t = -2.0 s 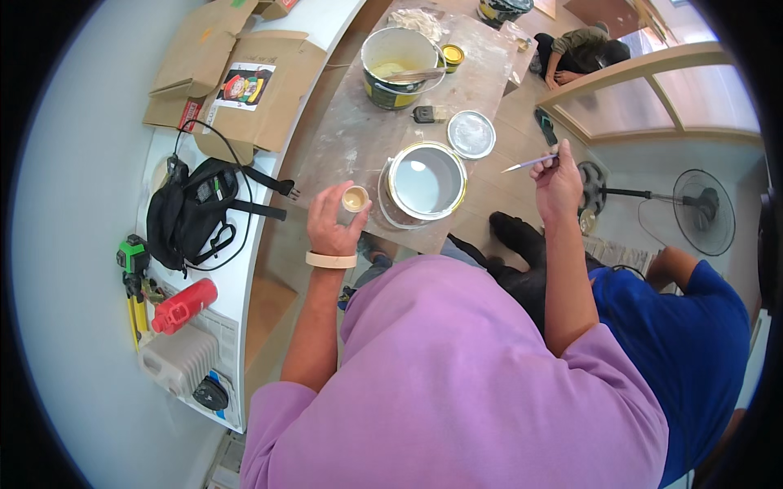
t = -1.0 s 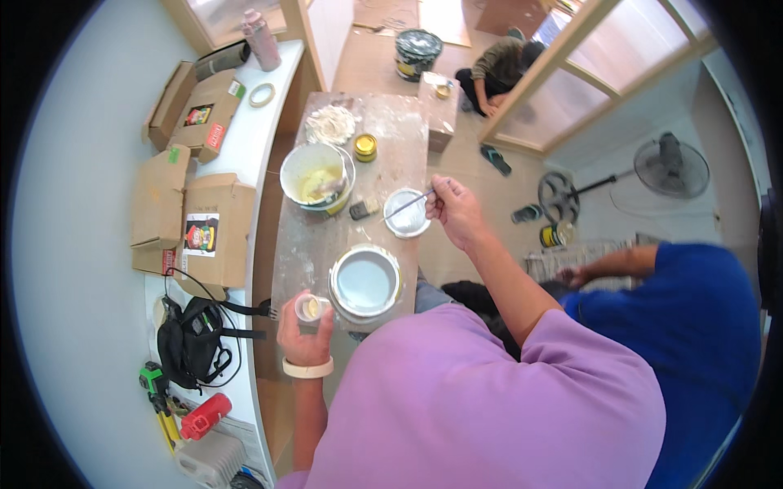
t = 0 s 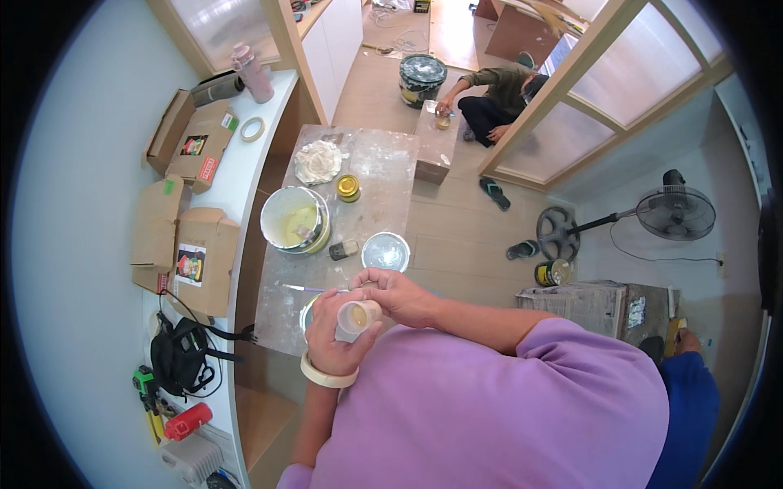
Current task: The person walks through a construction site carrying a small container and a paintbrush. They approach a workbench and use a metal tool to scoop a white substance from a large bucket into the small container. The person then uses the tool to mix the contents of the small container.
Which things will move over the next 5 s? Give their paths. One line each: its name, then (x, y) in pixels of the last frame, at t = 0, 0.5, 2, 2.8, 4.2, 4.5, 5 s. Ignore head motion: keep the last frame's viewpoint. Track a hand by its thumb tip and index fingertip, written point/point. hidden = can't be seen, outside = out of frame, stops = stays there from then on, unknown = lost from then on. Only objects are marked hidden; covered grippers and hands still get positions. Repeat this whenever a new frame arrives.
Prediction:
small clear plastic cup of beige paint: (357, 317) (402, 215) (451, 27) (411, 15) outside outside outside
thin purple paintbrush: (316, 290) (353, 220) (429, 18) (384, 13) outside outside outside
left hand: (377, 323)/(359, 297) (421, 216)/(398, 207) (462, 32)/(448, 23) (419, 18)/(408, 10) outside outside outside
right hand: (356, 291)/(351, 290) (401, 222)/(392, 228) (520, 167)/(522, 172) (472, 111)/(472, 122) (421, 67)/(424, 74) (430, 13)/(429, 21) (402, 55)/(401, 60)

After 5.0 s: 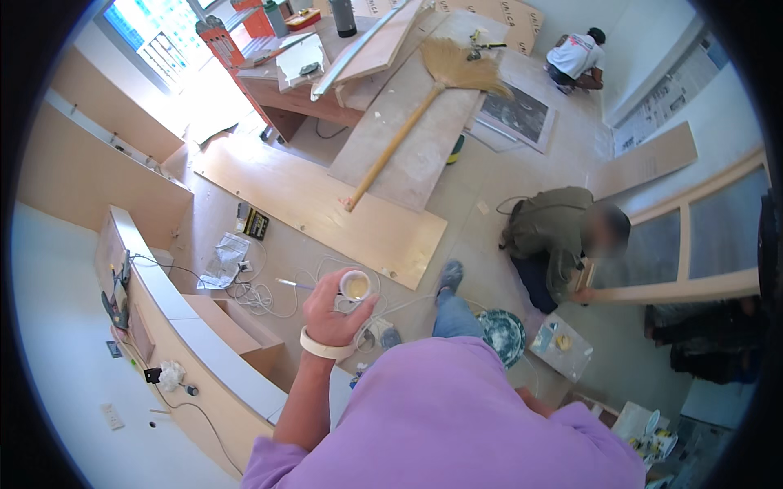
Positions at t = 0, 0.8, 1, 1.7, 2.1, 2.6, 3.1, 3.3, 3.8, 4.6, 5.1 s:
small clear plastic cup of beige paint: (355, 286) (553, 109) (568, 92) (584, 44) (607, 49) (620, 44) (586, 18) outside outside outside outside
thin purple paintbrush: (297, 285) (527, 81) (543, 69) (561, 31) (589, 36) (605, 33) (571, 13) outside outside outside outside
left hand: (373, 296)/(356, 272) (557, 120)/(553, 103) (573, 101)/(569, 88) (588, 49)/(584, 40) (611, 54)/(606, 47) (623, 48)/(618, 41) (589, 21)/(584, 16) (568, 2)/outside outside outside outside
right hand: (504, 391)/(505, 391) (560, 261)/(555, 264) (542, 291)/(541, 293) (616, 136)/(613, 141) (616, 164)/(614, 169) (626, 124)/(623, 128) (606, 98)/(607, 102) (604, 80)/(604, 83) (547, 23)/(548, 27) (503, 5)/(504, 8) outside

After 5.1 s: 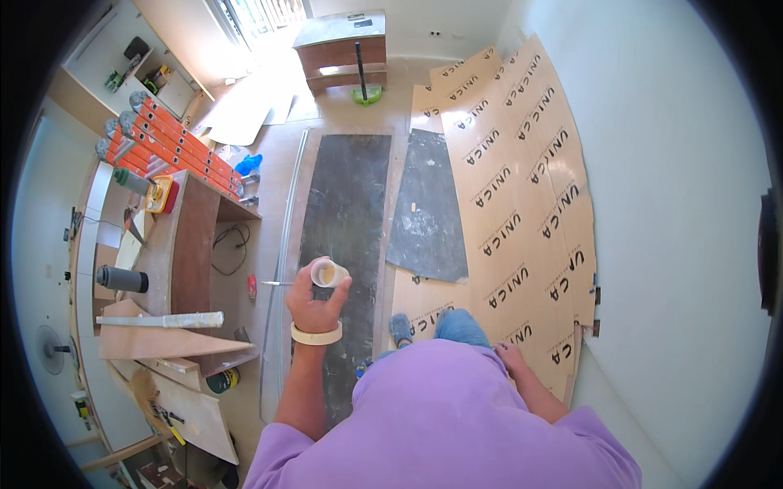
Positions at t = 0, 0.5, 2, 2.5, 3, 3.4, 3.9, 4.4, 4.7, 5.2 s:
small clear plastic cup of beige paint: (327, 274) (371, 146) (310, 32) (268, 45) (221, 79) (230, 98) (239, 114) (238, 113) (236, 101) (206, 88)
thin purple paintbrush: (279, 284) (328, 155) (295, 38) (255, 52) (207, 95) hidden hidden hidden (231, 118) (206, 98)
long gray laminate strip: hidden hidden (232, 147) (232, 147) (232, 147) (232, 147) (232, 147) (230, 151) (202, 122) (187, 79)
left hand: (347, 280)/(325, 261) (387, 152)/(369, 138) (318, 29)/(306, 32) (275, 41)/(264, 46) (226, 76)/(217, 79) (235, 96)/(226, 100) (245, 111)/(235, 117) (244, 110)/(234, 116) (241, 98)/(232, 104) (211, 85)/(202, 91)
right hand: (494, 346)/(493, 346) (502, 276)/(503, 280) (393, 58)/(395, 64) (358, 63)/(363, 67) (286, 71)/(290, 73) (238, 115)/(240, 117) (239, 148)/(237, 153) (233, 147)/(232, 152) (209, 118)/(207, 120) (193, 72)/(194, 74)

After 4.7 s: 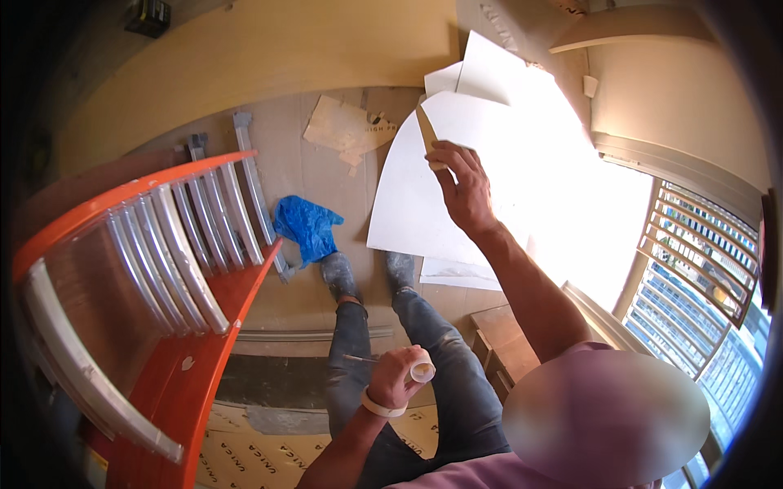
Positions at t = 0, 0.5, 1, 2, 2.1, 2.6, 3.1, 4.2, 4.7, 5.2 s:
small clear plastic cup of beige paint: (422, 369) outside outside (625, 474) (627, 474) (632, 470) (625, 476) (621, 480) (624, 484) (619, 487)
thin purple paintbrush: (361, 358) (397, 443) outside outside outside (647, 486) outside outside outside outside
long gray laminate strip: (427, 132) (685, 312) (616, 479) (523, 419) (520, 417) (516, 409) (520, 408) (520, 402) (511, 414) (529, 409)
left hand: (429, 374)/(422, 352) (441, 480)/(426, 476) outside (616, 474)/(636, 468) (617, 473)/(637, 467) (621, 470)/(640, 463) (615, 475)/(635, 470) (609, 480)/(630, 473) (613, 482)/(634, 476) (608, 486)/(629, 478)
right hand: (437, 166)/(433, 156) (683, 325)/(677, 302) outside (497, 482)/(494, 476) (494, 479)/(490, 474) (480, 469)/(472, 469) (486, 434)/(492, 433) (476, 442)/(475, 436) (486, 440)/(483, 440) (503, 435)/(499, 436)

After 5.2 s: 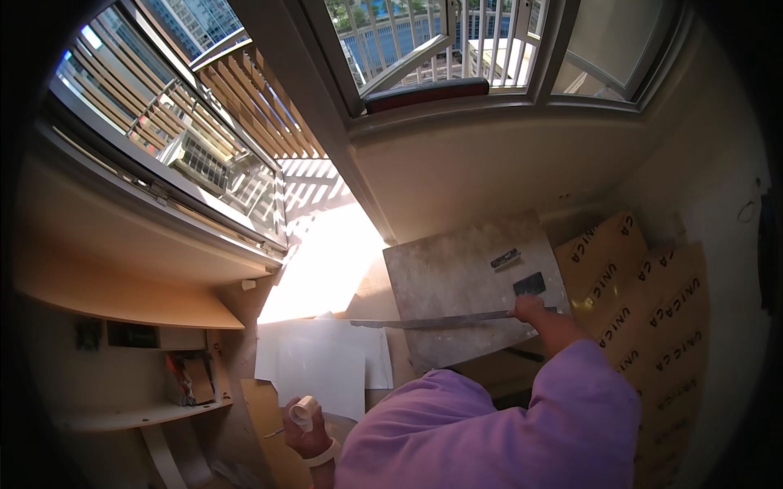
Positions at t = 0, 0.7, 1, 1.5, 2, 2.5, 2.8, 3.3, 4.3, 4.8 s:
small clear plastic cup of beige paint: (303, 410) (303, 416) (307, 418) (305, 422) (305, 416) (308, 409) (298, 422) (302, 483) outside outside
long gray laminate strip: (447, 322) (433, 316) (445, 314) (437, 312) (443, 294) (441, 320) (391, 320) (379, 329) hidden hidden
short gray laminate piece: hidden hidden hidden hidden hidden hidden (461, 316) hidden hidden (281, 410)
left hand: (320, 406)/(295, 400) (317, 413)/(297, 404) (319, 415)/(299, 406) (319, 420)/(297, 412) (319, 414)/(297, 405) (323, 407)/(302, 396) (315, 419)/(292, 411) (306, 477)/(293, 482) outside outside
right hand: (510, 315)/(521, 310) (528, 312)/(533, 310) (532, 306)/(532, 306) (526, 302)/(527, 302) (534, 276)/(536, 272) (544, 297)/(540, 303) (454, 298)/(445, 301) (399, 391)/(404, 392) (341, 407)/(347, 400) (285, 415)/(284, 409)

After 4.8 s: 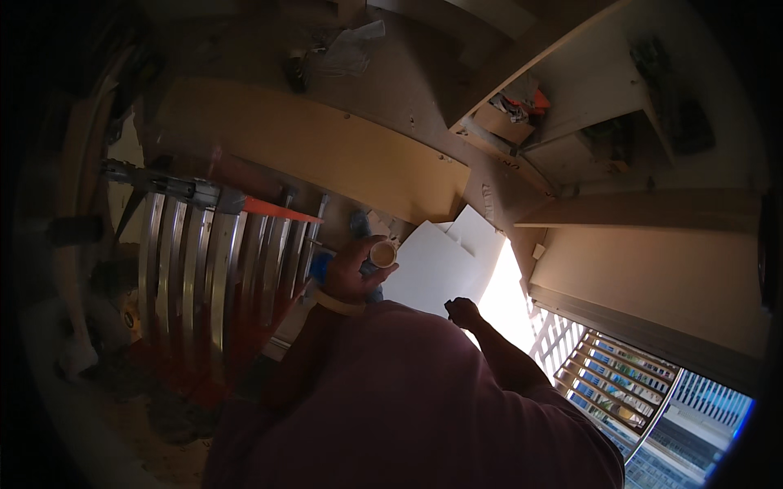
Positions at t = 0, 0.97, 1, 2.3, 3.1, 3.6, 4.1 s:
small clear plastic cup of beige paint: (383, 254) (280, 62) (278, 52) outside (128, 6) hidden hidden
thin purple paintbrush: hidden (242, 84) (241, 73) outside (117, 14) hidden hidden
short gray laminate piece: (450, 306) (458, 97) (457, 88) hidden outside outside hidden
left hand: (393, 268)/(382, 236) (292, 64)/(270, 61) (290, 55)/(270, 54) outside (133, 2)/(127, 6) unknown
right hand: (444, 309)/(449, 310) (451, 98)/(453, 104) (448, 88)/(449, 93) outside (170, 0)/(177, 1) outside unknown

